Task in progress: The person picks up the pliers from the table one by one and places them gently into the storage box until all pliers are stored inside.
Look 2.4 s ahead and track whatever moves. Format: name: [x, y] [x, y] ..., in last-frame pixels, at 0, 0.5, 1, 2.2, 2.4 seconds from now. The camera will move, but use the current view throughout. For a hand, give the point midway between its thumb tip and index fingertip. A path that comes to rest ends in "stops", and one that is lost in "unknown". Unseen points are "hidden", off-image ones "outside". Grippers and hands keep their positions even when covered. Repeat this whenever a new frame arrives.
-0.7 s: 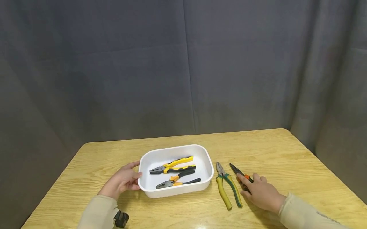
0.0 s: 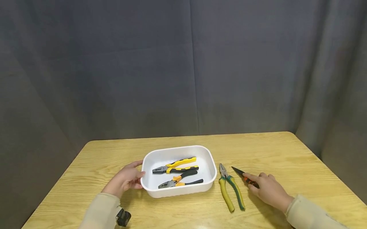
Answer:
orange and black needle-nose pliers: [248, 179] [248, 170] [240, 169] [216, 163] hidden
right hand: [243, 176] [243, 168] [236, 166] [215, 164] unknown

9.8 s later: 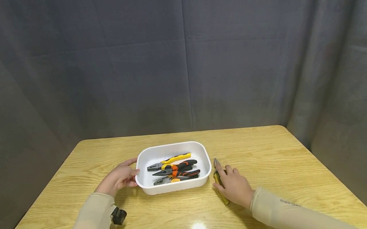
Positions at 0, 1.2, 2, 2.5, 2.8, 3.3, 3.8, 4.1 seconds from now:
green and yellow pliers: [219, 177] [221, 176] [227, 170] [228, 164] [224, 161] [216, 159] [208, 157] [203, 155]
right hand: [213, 171] [216, 174] [223, 169] [224, 162] [220, 160] [213, 159] [206, 157] [202, 157]

